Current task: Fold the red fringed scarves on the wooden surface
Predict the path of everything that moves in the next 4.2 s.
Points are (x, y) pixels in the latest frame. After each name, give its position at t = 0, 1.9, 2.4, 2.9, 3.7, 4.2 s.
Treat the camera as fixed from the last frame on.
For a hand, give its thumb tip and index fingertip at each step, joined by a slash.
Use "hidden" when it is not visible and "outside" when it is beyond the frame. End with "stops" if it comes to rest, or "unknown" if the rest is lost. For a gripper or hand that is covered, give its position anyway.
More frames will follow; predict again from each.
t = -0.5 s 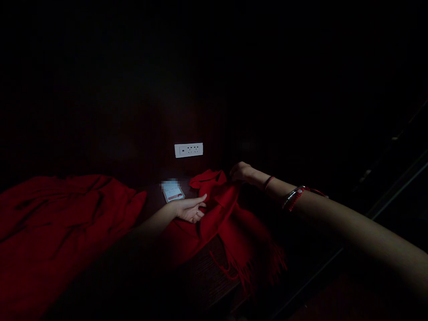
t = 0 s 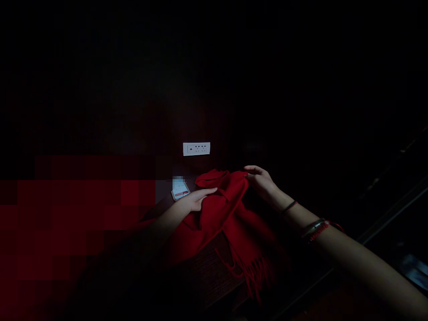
red fringed scarf: (207, 221) (209, 206) (210, 209) (210, 203) (202, 208) (203, 208)
right hand: (245, 177)/(245, 169) (233, 188)/(235, 187) (240, 191)/(238, 183) (238, 186)/(236, 186) (220, 197)/(216, 191) (228, 199)/(225, 192)

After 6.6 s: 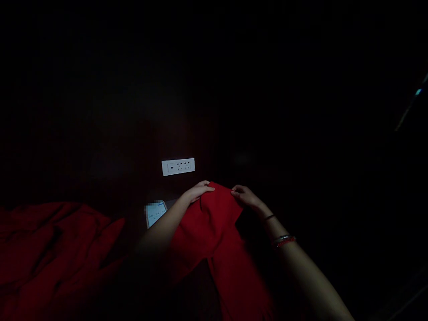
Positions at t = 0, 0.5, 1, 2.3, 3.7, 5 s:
red fringed scarf: (201, 228) (184, 219) (174, 227) (174, 263) (140, 303) outside
left hand: (213, 188)/(215, 187) (199, 147)/(198, 138) (196, 139)/(197, 131) unknown
right hand: (232, 193)/(231, 195) (222, 167)/(226, 170) (203, 158)/(211, 161) (228, 79)/(242, 79) (228, 208)/(229, 210) (148, 287)/(151, 260)

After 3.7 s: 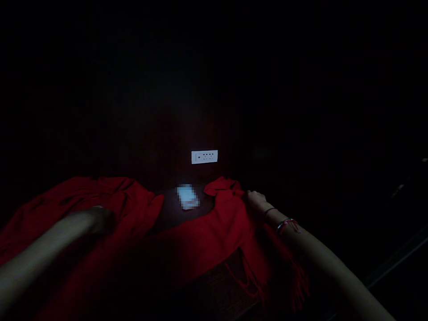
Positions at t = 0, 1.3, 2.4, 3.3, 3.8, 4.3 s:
red fringed scarf: (187, 248) (158, 261) (137, 279) (146, 260) (154, 260) (152, 269)
left hand: (94, 204)/(101, 208) (98, 277)/(98, 252) outside/(22, 272) outside (13, 296)/outside unknown
right hand: (248, 195)/(248, 197) (188, 242)/(187, 226) (181, 236)/(179, 229) (139, 239)/(132, 231) (171, 223)/(175, 226) (171, 242)/(165, 231)

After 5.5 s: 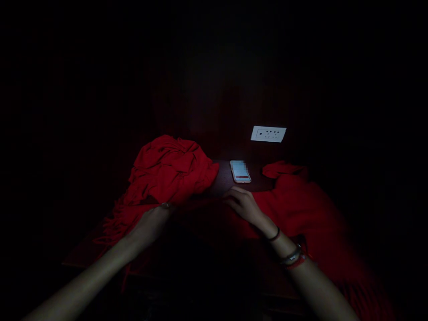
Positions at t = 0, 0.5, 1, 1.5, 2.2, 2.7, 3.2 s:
red fringed scarf: (211, 218) (199, 214) (193, 211) (235, 212) (232, 212) (237, 213) (237, 213)
right hand: (225, 200)/(221, 201) (224, 205)/(220, 192) (262, 196)/(261, 186) (290, 220)/(294, 206) (323, 199)/(322, 200) (325, 188)/(325, 190) (320, 164)/(323, 165)

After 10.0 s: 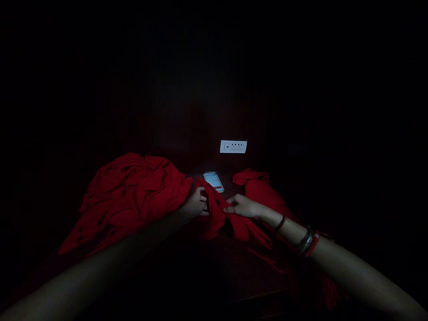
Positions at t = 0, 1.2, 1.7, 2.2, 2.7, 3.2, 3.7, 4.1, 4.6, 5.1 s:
red fringed scarf: (214, 214) (209, 191) (195, 183) (186, 170) (189, 165) (201, 196) (218, 207) (216, 212) (208, 208) (221, 195)
left hand: (205, 200)/(208, 183) (197, 187)/(197, 183) (188, 142)/(187, 143) (148, 124)/(144, 121) unknown
right hand: (223, 209)/(222, 212) (230, 166)/(226, 168) (216, 191)/(215, 188) (227, 186)/(224, 184) (251, 162)/(248, 160) (249, 195)/(250, 196) (245, 196)/(250, 201) (245, 207)/(243, 212) (241, 229)/(229, 211) (246, 233)/(241, 231)

